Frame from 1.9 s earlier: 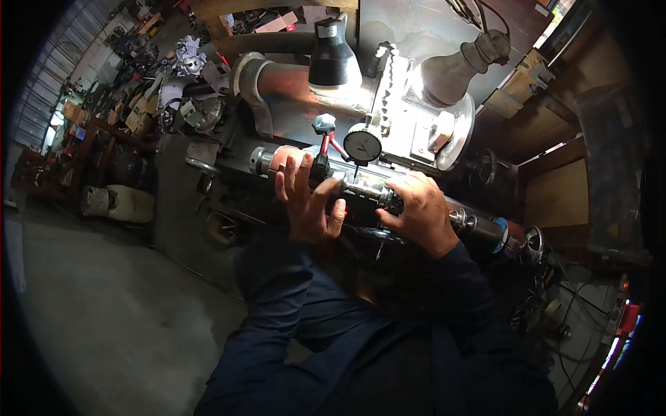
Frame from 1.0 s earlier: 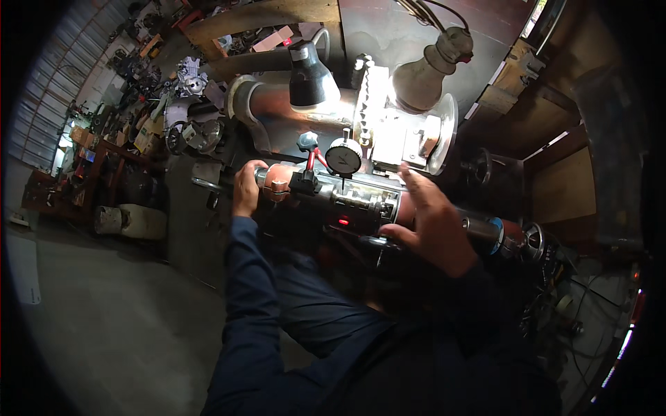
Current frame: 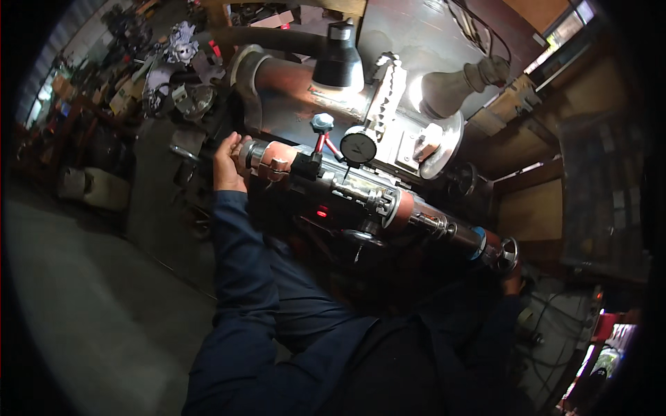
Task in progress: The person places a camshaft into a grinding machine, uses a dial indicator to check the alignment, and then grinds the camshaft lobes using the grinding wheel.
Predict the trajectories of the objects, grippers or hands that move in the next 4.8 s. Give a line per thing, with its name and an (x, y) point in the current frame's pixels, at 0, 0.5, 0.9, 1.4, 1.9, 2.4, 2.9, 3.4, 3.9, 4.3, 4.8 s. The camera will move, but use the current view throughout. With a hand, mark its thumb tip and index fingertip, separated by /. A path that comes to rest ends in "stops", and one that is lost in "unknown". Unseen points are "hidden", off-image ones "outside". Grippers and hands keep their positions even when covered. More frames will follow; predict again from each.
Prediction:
black hex key: hidden hidden hidden hidden hidden hidden hidden (560, 240) (273, 93) stops
round steel tailstock knob: (243, 155) (251, 154) (250, 155) (248, 160) hidden hidden hidden (252, 147) (257, 153) stops
left hand: (234, 133)/(239, 135) (240, 133)/(245, 135) (238, 117)/(255, 134) (226, 120)/(258, 139) (238, 126)/(250, 133) (205, 111)/(217, 112) (203, 115)/(215, 118) (252, 122)/(259, 132) (259, 117)/(269, 129) (258, 123)/(267, 128) (255, 130)/(266, 127)
right hand: (507, 259)/(513, 251) (518, 246)/(517, 241) (506, 249)/(505, 242) (522, 251)/(522, 241) (518, 263)/(530, 252) (475, 331)/(475, 331) (501, 304)/(498, 309) (529, 234)/(528, 221) (265, 107)/(273, 99) (266, 114)/(269, 119) (260, 106)/(272, 104)

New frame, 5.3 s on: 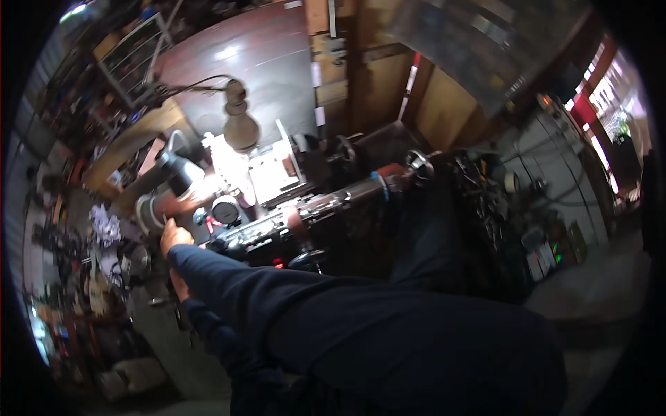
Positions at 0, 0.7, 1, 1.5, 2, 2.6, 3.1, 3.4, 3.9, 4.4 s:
blue-handled screwdriver: hidden hidden hidden hidden hidden hidden (290, 262) (236, 293) (238, 294) (261, 270)
steel camshaft: (255, 235) (255, 235) (255, 235) (255, 235) (255, 235) (255, 235) (255, 235) (255, 235) (269, 239) (259, 247)
left hand: (176, 256)/(183, 250) (175, 256)/(184, 253) (173, 255)/(183, 253) (164, 266)/(174, 258) (318, 256)/(308, 256) (463, 245)/(449, 255) (290, 265)/(291, 256) (229, 298)/(229, 283) (232, 300)/(229, 285) (255, 276)/(258, 265)
right hand: (167, 227)/(171, 227) (146, 246)/(144, 231) (273, 283)/(264, 271) (497, 205)/(499, 211) (519, 215)/(516, 222) (518, 194)/(511, 197) (476, 160)/(473, 152) (445, 152)/(438, 153) (437, 162)/(436, 165) (447, 145)/(443, 149)

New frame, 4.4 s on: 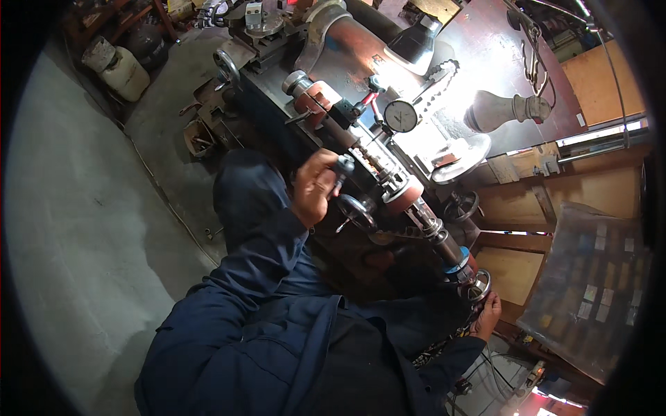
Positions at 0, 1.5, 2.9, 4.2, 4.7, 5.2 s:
blue-handled screwdriver: (340, 173) (500, 279) hidden (423, 173) hidden hidden
steel camshaft: (375, 165) (384, 171) (386, 173) (386, 167) (386, 170) (386, 174)
left hand: (331, 169)/(343, 166) (372, 160)/(376, 147) (367, 161)/(364, 157) (369, 156)/(382, 154) (370, 154)/(379, 153) (366, 156)/(370, 155)
right hand: (492, 292)/(486, 289) (522, 270)/(528, 262) (503, 307)/(506, 305) (424, 174)/(451, 155) (503, 297)/(506, 287) (479, 308)/(476, 308)

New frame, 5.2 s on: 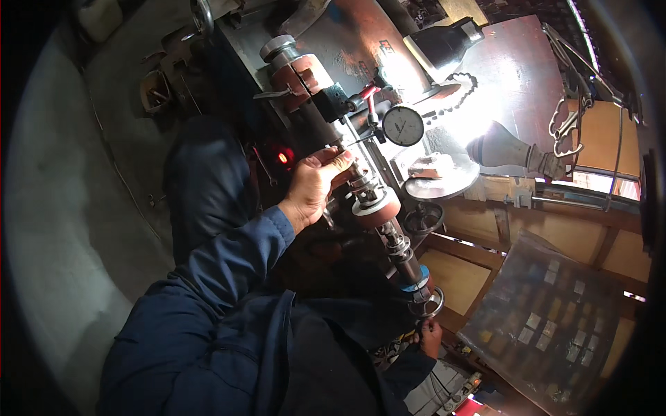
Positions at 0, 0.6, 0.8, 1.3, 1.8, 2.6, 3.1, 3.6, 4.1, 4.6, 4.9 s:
blue-handled screwdriver: hidden hidden hidden hidden hidden hidden (502, 281) (392, 170) (372, 167) (356, 169) (379, 190)
left hand: (342, 153)/(347, 153) (335, 149)/(333, 151) (336, 150)/(331, 154) (337, 150)/(333, 151) (338, 153)/(334, 150) (337, 153)/(334, 153) (362, 166)/(360, 159) (372, 171)/(371, 160) (371, 176)/(374, 163) stops
right hand: (426, 319)/(422, 318) (436, 292)/(432, 289) (427, 293)/(422, 292) (436, 315)/(429, 322) (449, 291)/(438, 293) (440, 314)/(433, 317) (505, 292)/(529, 285) (389, 171)/(414, 153) (358, 168)/(388, 144) (353, 176)/(376, 157) (360, 197)/(392, 182)

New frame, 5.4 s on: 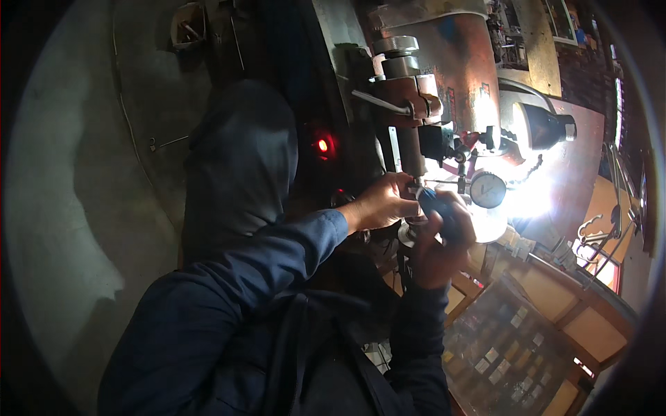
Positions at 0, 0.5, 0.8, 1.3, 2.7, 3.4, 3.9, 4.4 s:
blue-handled screwdriver: (437, 211) (438, 212) (471, 347) hidden hidden hidden hidden hidden
chrome spindle handwheel: (425, 324) (425, 324) (425, 324) (411, 317) (412, 315) (409, 313) (411, 314) (413, 317)
steel camshaft: (415, 197) (413, 194) (412, 197) (390, 173) (390, 175) (387, 173) (389, 175) (393, 179)
left hand: (428, 208)/(430, 196) (425, 207)/(428, 194) (421, 188)/(428, 182) (391, 164)/(403, 165) (389, 164)/(399, 166) (391, 167)/(399, 167) (390, 164)/(399, 167) (396, 168)/(400, 171)
right hand: (427, 215)/(456, 203) (443, 242)/(473, 237) (494, 347)/(502, 333) (400, 325)/(400, 321) (402, 327)/(399, 329) (425, 306)/(418, 303) (401, 317)/(398, 317) (423, 328)/(413, 330)

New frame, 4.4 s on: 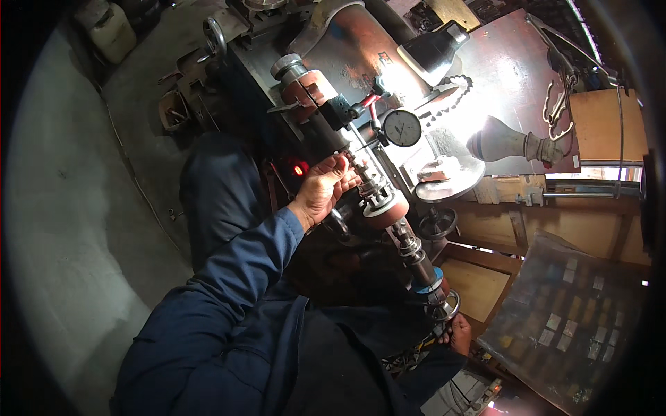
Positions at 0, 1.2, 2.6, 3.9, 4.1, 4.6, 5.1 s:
dial indicator on magnetic stand: (401, 128) (401, 128) (436, 214) hidden hidden hidden hidden
chrome spindle handwheel: (443, 307) (442, 307) (447, 303) (447, 303) (454, 289) (465, 284) (464, 283)
steel camshaft: (365, 177) (357, 175) hidden (366, 160) (380, 154) (390, 151) (390, 152)
round steel tailstock knob: (285, 66) (285, 66) (285, 66) (285, 66) (305, 48) (310, 47) (315, 46)
grinder work table with orange headstock: (387, 211) (387, 211) (387, 211) (387, 211) (406, 193) (416, 188) (416, 188)
left hand: (342, 159)/(346, 160) (336, 157)/(346, 159) (416, 294)/(433, 257) (339, 80)/(346, 69) (354, 74)/(362, 59) (364, 73)/(370, 53) (372, 72)/(371, 56)
right hand: (457, 314)/(448, 321) (442, 319)/(441, 315) (404, 317)/(445, 297) (462, 289)/(466, 289) (465, 278)/(471, 280) (472, 286)/(473, 284) (472, 285)/(470, 283)

